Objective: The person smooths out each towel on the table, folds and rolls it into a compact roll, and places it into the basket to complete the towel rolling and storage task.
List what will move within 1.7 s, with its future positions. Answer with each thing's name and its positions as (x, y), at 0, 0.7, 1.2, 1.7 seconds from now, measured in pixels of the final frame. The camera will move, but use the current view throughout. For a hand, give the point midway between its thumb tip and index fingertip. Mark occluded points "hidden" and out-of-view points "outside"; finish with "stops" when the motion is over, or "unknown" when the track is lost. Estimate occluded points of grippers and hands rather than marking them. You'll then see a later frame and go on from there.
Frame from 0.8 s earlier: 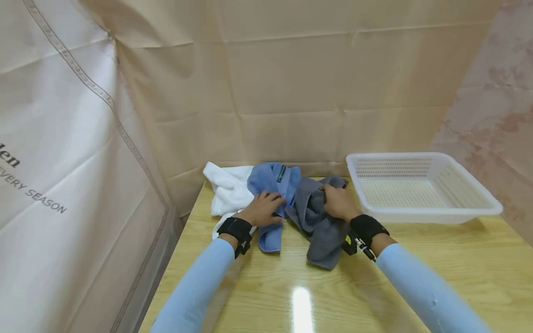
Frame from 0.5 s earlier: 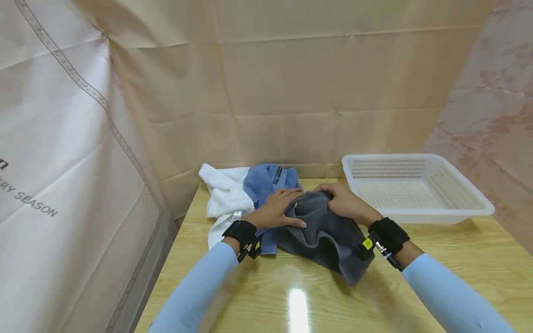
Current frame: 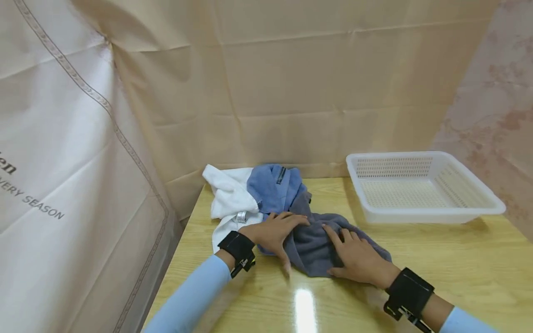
dark gray towel: (323, 242) (315, 221) (321, 218) (329, 259)
left hand: (304, 240) (264, 190) (207, 181) (168, 204)
right hand: (325, 243) (372, 220) (430, 212) (460, 195)

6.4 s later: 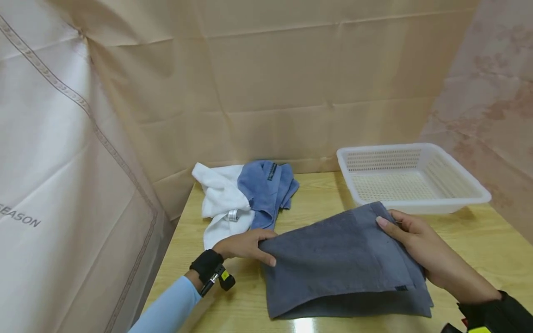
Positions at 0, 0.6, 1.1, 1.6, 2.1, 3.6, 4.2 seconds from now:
dark gray towel: (343, 264) (339, 272) (321, 272) (326, 257) (320, 249) (318, 238) (318, 232)
left hand: (281, 256) (276, 250) (272, 267) (313, 300) (307, 310) (303, 282) (301, 259)
right hand: (376, 219) (392, 245) (352, 250) (314, 212) (339, 297) (344, 282) (344, 263)

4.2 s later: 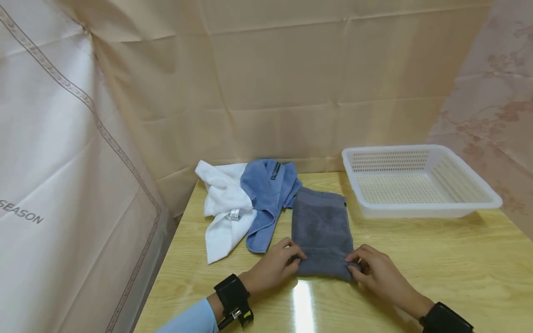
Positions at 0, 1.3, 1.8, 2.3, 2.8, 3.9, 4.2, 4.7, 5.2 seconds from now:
dark gray towel: (321, 234) (319, 238) (318, 235) (318, 234) (319, 243) (317, 242) (318, 247) stops
left hand: (303, 261) (302, 256) (303, 258) (302, 257) (302, 249) (301, 249) (301, 248) (301, 255) (299, 248)
right hand: (347, 266) (345, 262) (341, 258) (341, 259) (344, 255) (342, 253) stops

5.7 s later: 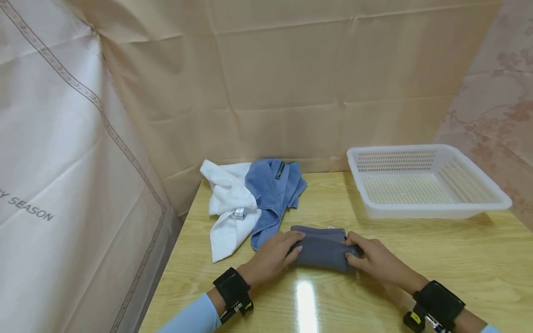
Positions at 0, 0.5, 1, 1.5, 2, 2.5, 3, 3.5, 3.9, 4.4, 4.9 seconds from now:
dark gray towel: (321, 249) (321, 250) (323, 254) (318, 253) (318, 254) (320, 254) (314, 249) (318, 222) (354, 158) (353, 159) (367, 160)
left hand: (306, 244) (308, 245) (313, 255) (312, 259) (313, 256) (315, 256) (308, 251) (309, 221) (361, 209) (375, 210) (375, 211)
right hand: (345, 253) (340, 259) (338, 257) (331, 252) (327, 254) (326, 253) (317, 249) (333, 222) (366, 166) (363, 163) (376, 162)

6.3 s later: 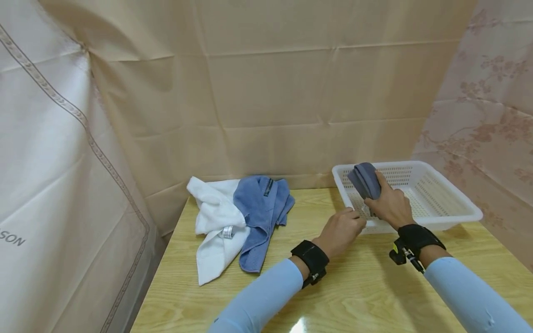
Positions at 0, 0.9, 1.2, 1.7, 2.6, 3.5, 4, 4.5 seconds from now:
dark gray towel: (366, 183) (362, 188) (360, 190) (358, 191) (357, 192) (356, 194) (356, 193) hidden
right hand: (373, 185) (369, 189) (367, 190) (365, 192) (365, 195) (365, 202) (360, 208) unknown

